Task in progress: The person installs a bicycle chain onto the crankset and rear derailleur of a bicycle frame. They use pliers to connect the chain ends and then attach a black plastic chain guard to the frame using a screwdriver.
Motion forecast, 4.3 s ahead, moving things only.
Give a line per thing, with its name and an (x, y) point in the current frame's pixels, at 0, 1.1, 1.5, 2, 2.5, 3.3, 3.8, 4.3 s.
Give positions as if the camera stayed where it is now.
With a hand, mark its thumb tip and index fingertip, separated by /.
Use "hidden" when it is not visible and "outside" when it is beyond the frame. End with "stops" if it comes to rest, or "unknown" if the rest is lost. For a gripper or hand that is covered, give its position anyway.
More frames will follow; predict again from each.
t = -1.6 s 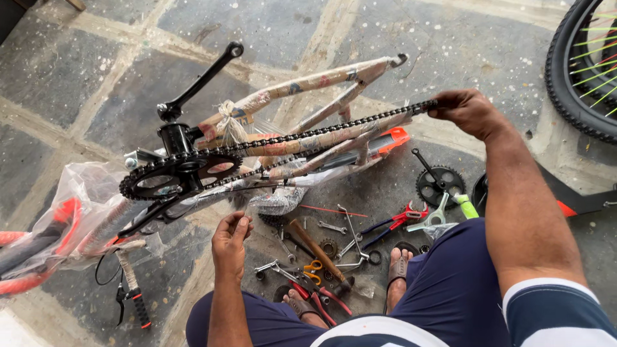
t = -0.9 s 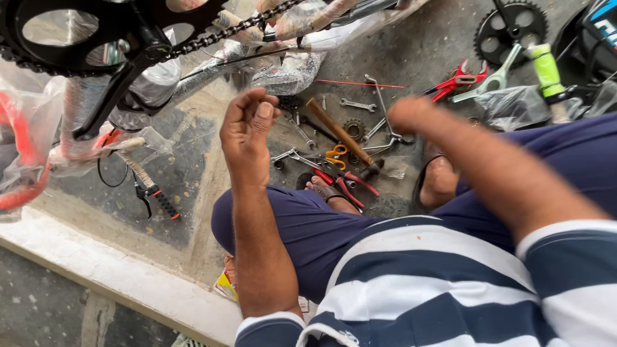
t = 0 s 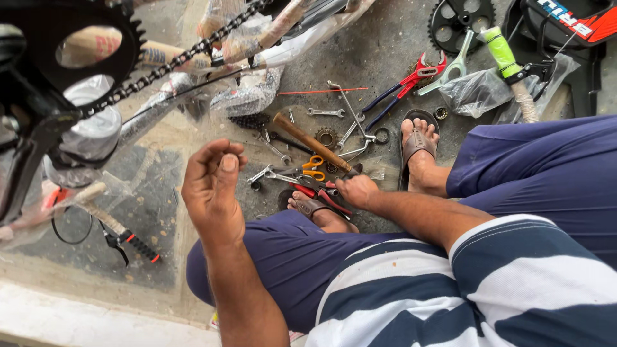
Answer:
pink-handled pliers: (323, 190) (320, 202) (321, 187) (388, 122) (339, 54) (234, 7) outside (221, 14)
left hand: (229, 158)/(223, 143) (239, 147)/(236, 137) (252, 132)/(232, 114) (379, 63)/(354, 33) (336, 26)/outside (257, 121)/(170, 24) (203, 58)/(169, 9) (209, 67)/(171, 24)
right hand: (344, 190)/(347, 189) (353, 192)/(355, 183) (341, 178)/(344, 176) (363, 141)/(353, 91) (312, 131)/(294, 82) (242, 44)/outside (227, 27)/outside outside

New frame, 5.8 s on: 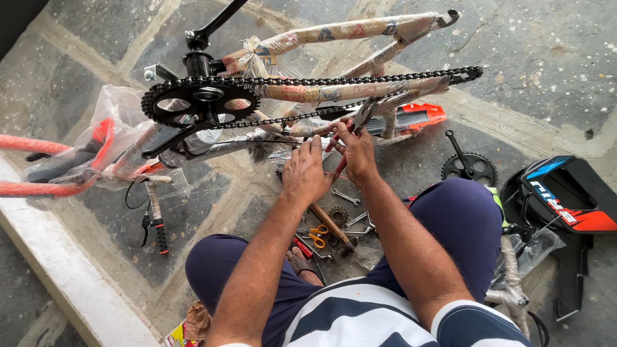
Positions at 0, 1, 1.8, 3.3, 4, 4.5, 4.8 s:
pink-handled pliers: (349, 133) (362, 120) (352, 232) (373, 255) stops
black chain guard with blue and orange graphics: (567, 198) (567, 198) (567, 198) (567, 144) (318, 228) (302, 232) (302, 232)
left hand: (337, 180)/(313, 136) (360, 153)/(346, 134) (322, 206)/(309, 187) (329, 227)/(319, 209) (292, 202)/(292, 199) (259, 149)/(270, 148) (241, 148)/(247, 148)
right hand: (342, 125)/(341, 122) (350, 116)/(351, 125) (330, 226)/(337, 217) (517, 157)/(521, 144) (326, 238)/(319, 219) (221, 96)/(225, 92) (232, 91)/(233, 79)

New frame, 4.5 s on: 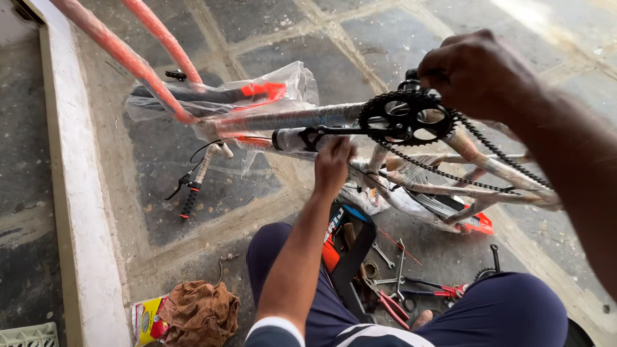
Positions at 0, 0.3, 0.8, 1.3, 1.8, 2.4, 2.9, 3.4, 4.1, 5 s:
left hand: (348, 143)/(354, 148) (342, 132)/(348, 135) (318, 107)/(325, 117) (318, 118)/(328, 129) (332, 106)/(337, 126) (333, 106)/(339, 125) (324, 107)/(330, 120) (323, 103)/(330, 119) (322, 105)/(330, 122) (331, 157)/(325, 165)
right hand: (421, 76)/(420, 75) (432, 77)/(431, 70) (394, 185)/(393, 179) (379, 216)/(378, 218) (379, 159)/(380, 156) (418, 73)/(405, 59) (413, 58)/(414, 64) (417, 59)/(406, 66) (411, 62)/(403, 68) (375, 202)/(365, 199)

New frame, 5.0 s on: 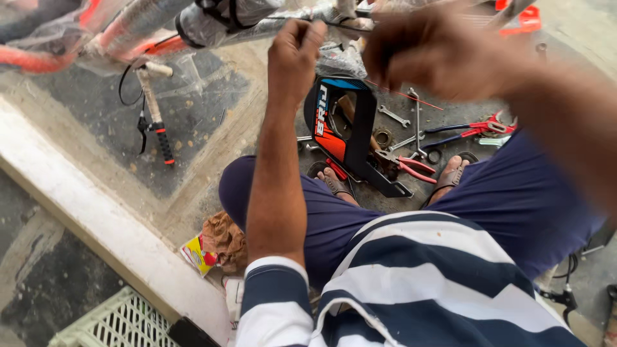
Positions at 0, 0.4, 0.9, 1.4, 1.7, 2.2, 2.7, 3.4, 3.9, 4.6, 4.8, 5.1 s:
black chain guard with blue and orange graphics: (343, 125) (344, 117) (304, 87) (329, 88) (340, 92) (342, 101) (342, 90) (362, 80) (392, 97) (404, 129) stops
left hand: (319, 20)/(315, 35) (297, 79)/(286, 85) (263, 89)/(248, 87) (315, 105)/(297, 82) (316, 106)/(300, 94) (324, 113)/(313, 97) (328, 98)/(318, 78) (341, 97)/(328, 81) (364, 123)/(369, 111) (386, 142)/(386, 136) (383, 137)/(381, 133) (386, 135)/(385, 132)
right hand: (393, 82)/(376, 81) (365, 112)/(373, 109) (349, 83)/(352, 71) (361, 74)/(370, 68) (370, 126)/(370, 125) (367, 175)/(372, 177) (358, 168)/(363, 168) (364, 168)/(364, 165) (391, 128)/(387, 121) (408, 141)/(410, 133) (427, 150)/(419, 137) (412, 149)/(408, 142)

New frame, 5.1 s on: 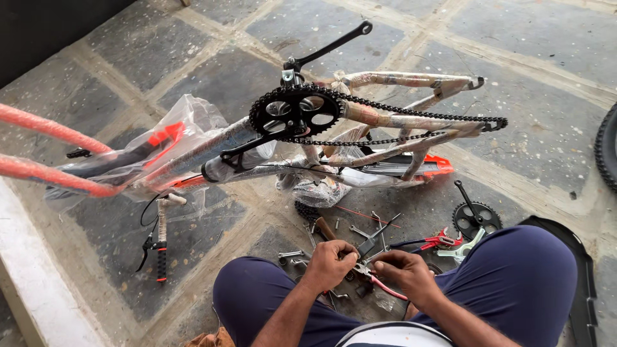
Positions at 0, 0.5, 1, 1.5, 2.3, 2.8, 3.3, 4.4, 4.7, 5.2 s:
black chain guard with blue and orange graphics: (368, 245) (364, 241) (359, 239) (353, 233) (349, 251) (269, 166) (342, 128) (345, 134) (343, 133) (338, 137)
small metal screw: hidden (364, 256) (359, 258) (360, 256) hidden hidden (367, 82) (323, 91) (321, 92) (318, 93)
left hand: (354, 254)/(354, 253) (353, 251)/(353, 250) (354, 254)/(353, 252) (356, 256)/(357, 252) (343, 258)/(341, 230) (245, 155)/(246, 141) (319, 107)/(307, 84) (326, 108)/(312, 88) (325, 109)/(310, 88) (326, 112)/(314, 89)
right hand: (380, 266)/(376, 261) (373, 259)/(368, 253) (367, 264)/(364, 257) (362, 258)/(363, 251) (362, 220)/(361, 214) (286, 136)/(287, 133) (367, 73)/(367, 68) (329, 90)/(324, 82) (327, 92)/(325, 89) (324, 93)/(322, 92)

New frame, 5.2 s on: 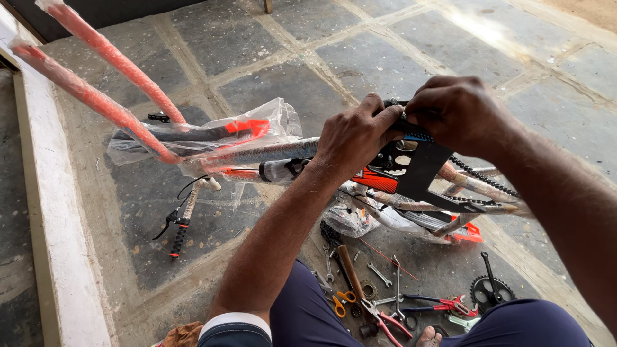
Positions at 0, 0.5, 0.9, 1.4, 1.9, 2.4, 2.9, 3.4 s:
right hand: (409, 115)/(407, 114) (407, 117)/(405, 112) (399, 116)/(408, 108) (401, 116)/(412, 110) (402, 116)/(407, 108) (399, 116)/(411, 108) stops

